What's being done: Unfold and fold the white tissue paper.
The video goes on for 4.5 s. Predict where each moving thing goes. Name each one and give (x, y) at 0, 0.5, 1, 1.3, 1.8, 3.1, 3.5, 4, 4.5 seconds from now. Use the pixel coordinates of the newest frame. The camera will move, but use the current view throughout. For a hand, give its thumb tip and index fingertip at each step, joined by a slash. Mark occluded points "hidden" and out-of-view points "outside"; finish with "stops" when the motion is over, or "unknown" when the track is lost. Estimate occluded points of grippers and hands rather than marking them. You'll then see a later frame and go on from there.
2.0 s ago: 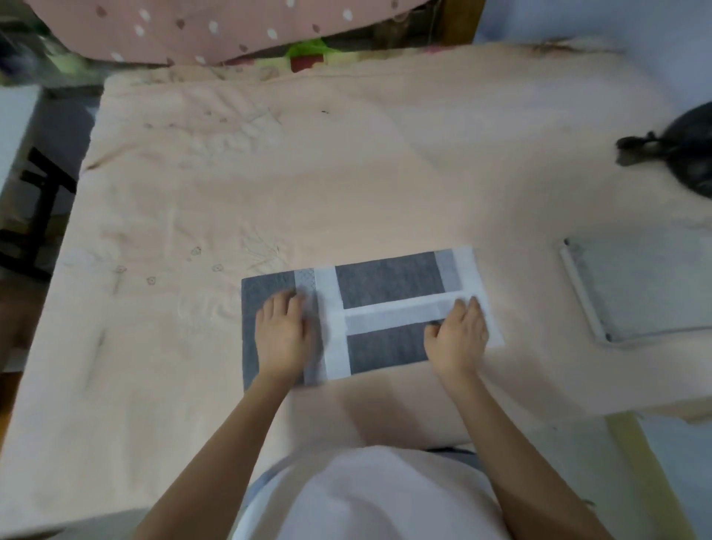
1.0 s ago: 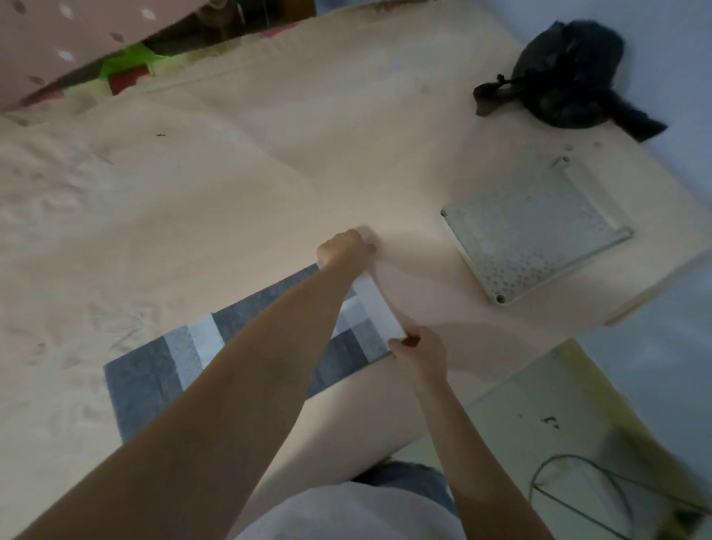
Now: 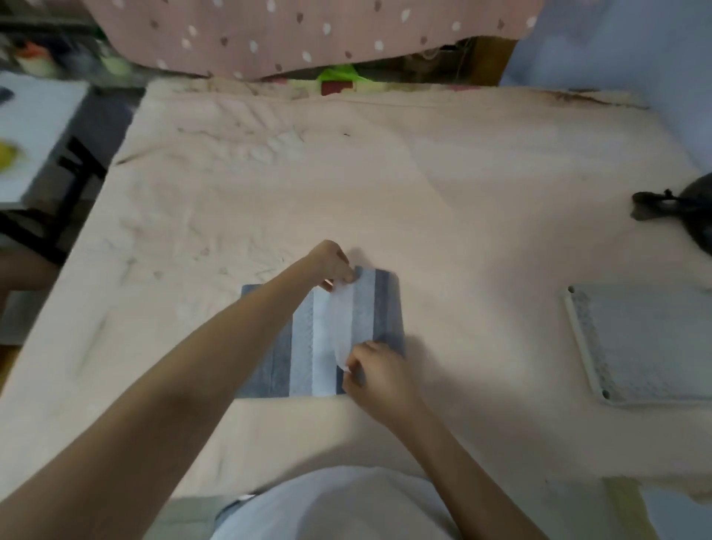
left hand: (350, 281)/(347, 270) (339, 294)/(319, 282) (332, 323)/(312, 313) (323, 319)/(306, 310) (337, 317)/(333, 300) (343, 367)/(337, 346) (340, 362)/(337, 331) (246, 331)/(228, 320) (251, 340)/(247, 338)
right hand: (352, 368)/(353, 370) (328, 388)/(334, 386) (355, 353)/(350, 350) (354, 327)/(352, 309) (339, 305)/(346, 287) (356, 355)/(359, 332) (387, 355)/(394, 331) (387, 325)/(397, 327) (384, 327)/(391, 325)

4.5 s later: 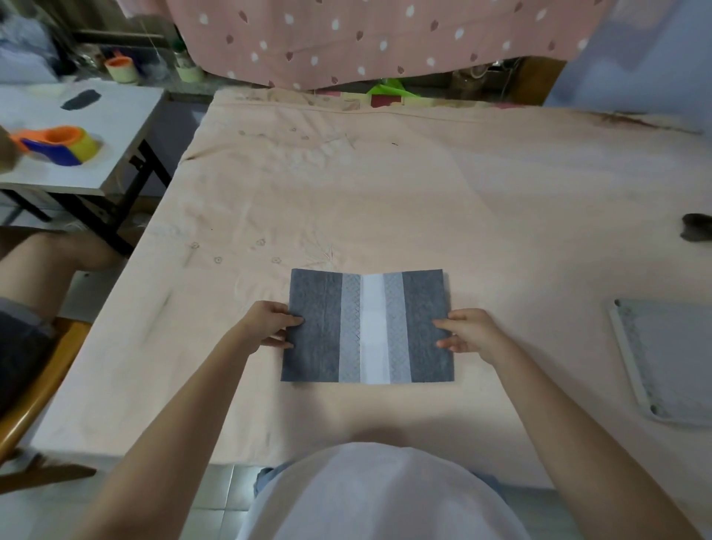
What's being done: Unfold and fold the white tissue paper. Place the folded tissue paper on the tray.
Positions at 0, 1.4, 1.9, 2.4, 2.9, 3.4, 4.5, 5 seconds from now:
grey and white tissue paper: (368, 327) (372, 350) (373, 347) (456, 368) (634, 450) outside outside outside
left hand: (304, 323)/(299, 321) (298, 344)/(286, 341) (309, 350)/(309, 340) (385, 345)/(389, 335) (538, 393)/(546, 382) outside outside outside
right hand: (430, 323)/(437, 321) (451, 339)/(451, 341) (437, 348)/(432, 342) (527, 407)/(528, 401) outside outside outside outside

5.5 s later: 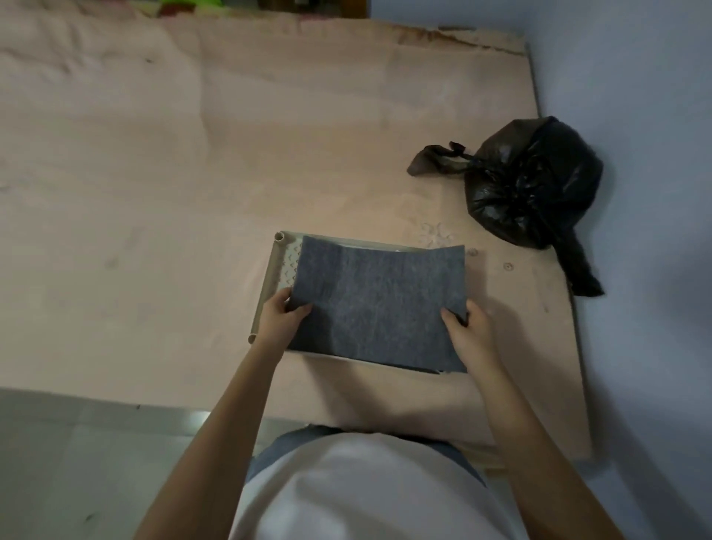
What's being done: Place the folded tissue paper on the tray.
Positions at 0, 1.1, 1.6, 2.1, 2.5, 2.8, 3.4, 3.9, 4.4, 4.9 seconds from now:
grey and white tissue paper: (378, 305) (354, 300) stops
left hand: (311, 305)/(308, 296) (320, 308)/(307, 277) (321, 283)/(309, 259) (326, 284)/(317, 257) (322, 279)/(306, 253) (321, 278)/(305, 252) (341, 346)/(343, 291) (294, 343)/(293, 295) (306, 323)/(295, 304) (299, 326)/(296, 300)
right hand: (444, 305)/(443, 302) (417, 303)/(417, 302) (422, 299)/(441, 294) (356, 286)/(375, 264) (400, 285)/(423, 268) (400, 285)/(423, 269) (340, 344)/(355, 280) (395, 357)/(419, 303) (389, 324)/(406, 313) (397, 332)/(409, 304)

